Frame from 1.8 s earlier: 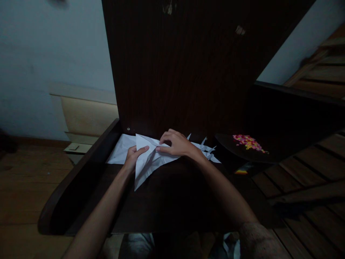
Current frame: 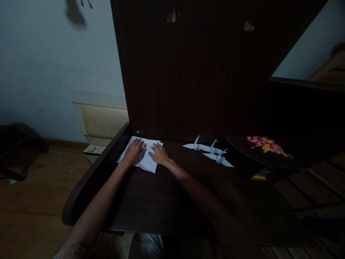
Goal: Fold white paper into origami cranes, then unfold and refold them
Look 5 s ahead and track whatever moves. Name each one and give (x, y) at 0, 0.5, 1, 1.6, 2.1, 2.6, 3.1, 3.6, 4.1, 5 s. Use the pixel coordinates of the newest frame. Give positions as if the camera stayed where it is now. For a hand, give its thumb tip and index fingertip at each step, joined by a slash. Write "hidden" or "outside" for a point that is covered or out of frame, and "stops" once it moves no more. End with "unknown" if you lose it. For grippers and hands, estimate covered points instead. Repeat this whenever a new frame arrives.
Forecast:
white origami crane paper: (196, 146) (196, 146) (196, 146) (196, 146) (196, 146) (195, 146) (186, 148) (171, 153) (170, 147) (169, 149)
right hand: (148, 153)/(150, 149) (149, 154)/(151, 147) (147, 163)/(152, 147) (148, 164)/(152, 148) (167, 155)/(167, 144) (198, 149)/(195, 146) (190, 147)/(185, 145) (173, 153)/(172, 154) (176, 149)/(175, 151) (178, 149)/(179, 150)

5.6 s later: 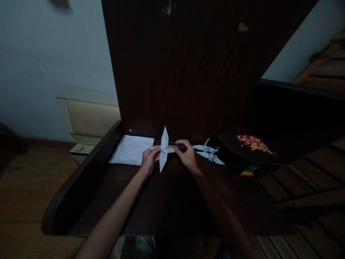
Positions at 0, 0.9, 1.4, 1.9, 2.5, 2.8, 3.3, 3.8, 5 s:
white origami crane paper: (164, 149) (168, 149) (172, 146) (171, 151) (168, 154) (166, 155) (164, 156) (167, 153) (165, 152)
left hand: (160, 147)/(161, 149) (162, 147)/(161, 144) (162, 148)/(152, 141) (164, 152)/(159, 146) (164, 151)/(160, 148) (164, 150)/(159, 146) (163, 151)/(161, 147) (160, 149)/(155, 144) (165, 153)/(163, 154)
right hand: (175, 148)/(175, 145) (172, 146)/(172, 147) (174, 141)/(175, 145) (173, 142)/(174, 148) (167, 146)/(171, 151) (165, 150)/(170, 153) (164, 154)/(168, 158) (172, 147)/(172, 146) (169, 150)/(164, 149)

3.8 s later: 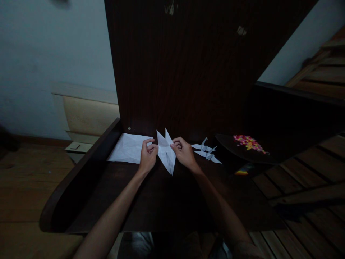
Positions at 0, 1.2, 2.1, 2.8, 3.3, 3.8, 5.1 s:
left hand: (159, 147)/(155, 142) (164, 151)/(162, 152) (159, 147)/(158, 148) (162, 147)/(161, 147) (162, 148)/(161, 151) (160, 146)/(161, 148) (164, 149)/(160, 143)
right hand: (171, 145)/(172, 144) (168, 148)/(164, 147) (167, 150)/(166, 142) (169, 148)/(166, 143) (172, 143)/(171, 145) (167, 149)/(167, 144) (170, 148)/(168, 152)

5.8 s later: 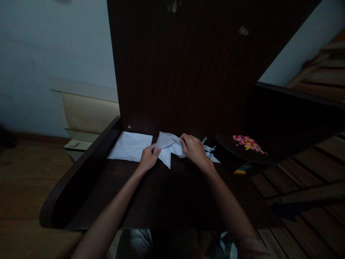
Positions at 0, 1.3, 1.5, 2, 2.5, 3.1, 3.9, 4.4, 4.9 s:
white origami crane paper: (169, 147) (168, 142) (167, 143) (165, 143) (165, 141) (164, 137) (159, 139) (154, 138) (155, 139)
left hand: (161, 148)/(163, 148) (160, 144)/(156, 143) (163, 147)/(157, 145) (162, 147)/(157, 146) (162, 148)/(162, 143) (161, 151)/(165, 150) (155, 147)/(154, 144) (146, 142)/(145, 142) (141, 137)/(136, 142)
right hand: (182, 141)/(180, 142) (173, 144)/(172, 139) (174, 145)/(171, 140) (169, 148)/(171, 145) (170, 146)/(172, 148) (172, 147)/(172, 150) (167, 147)/(167, 149) (170, 145)/(169, 150) (173, 139)/(171, 142)

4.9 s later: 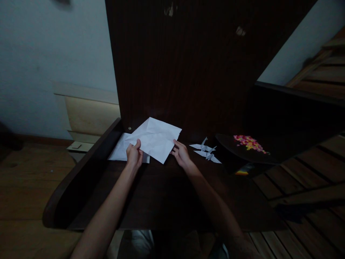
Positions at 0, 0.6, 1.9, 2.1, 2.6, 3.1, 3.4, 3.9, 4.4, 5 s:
white origami crane paper: (155, 140) (133, 143) (134, 149) stops
white origami crane: (209, 155) (209, 155) (209, 155) (209, 155) (209, 155) (210, 156) (211, 158) (186, 163) (167, 156) (164, 148)
left hand: (141, 138)/(136, 144) (135, 159)/(146, 147) (146, 155)/(140, 142) (146, 154)/(138, 142) unknown
right hand: (172, 139)/(171, 143) (162, 146)/(163, 152) (143, 148)/(141, 143) (144, 149)/(145, 143) (164, 153)/(163, 146) (208, 158)/(211, 151) (213, 159)/(211, 158) (195, 159)/(190, 154) (175, 157)/(169, 154) (167, 153)/(168, 157)

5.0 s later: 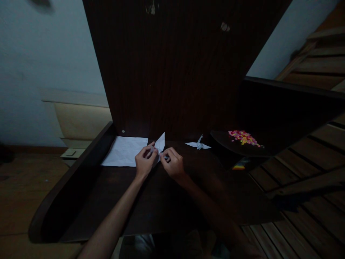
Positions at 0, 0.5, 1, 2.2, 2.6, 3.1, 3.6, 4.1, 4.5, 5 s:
white origami crane: (158, 150) (158, 150) (159, 151) (161, 154) (162, 155) (160, 155) (161, 155) (161, 156) (159, 157) (158, 154)
left hand: (157, 150)/(155, 149) (155, 151)/(151, 150) (148, 146)/(147, 149) (157, 149)/(159, 150) (157, 150)/(158, 152) (156, 149)/(157, 152) (156, 149)/(157, 151) (155, 148)/(157, 152) (155, 149)/(155, 152) (150, 145)/(150, 146)
right hand: (162, 154)/(162, 158) (161, 153)/(163, 158) (165, 151)/(168, 154) (164, 152)/(166, 150) (166, 147)/(170, 146) (162, 152)/(166, 151) (164, 150)/(168, 150) (165, 149)/(167, 148) (168, 147)/(169, 148) (166, 150)/(171, 149)

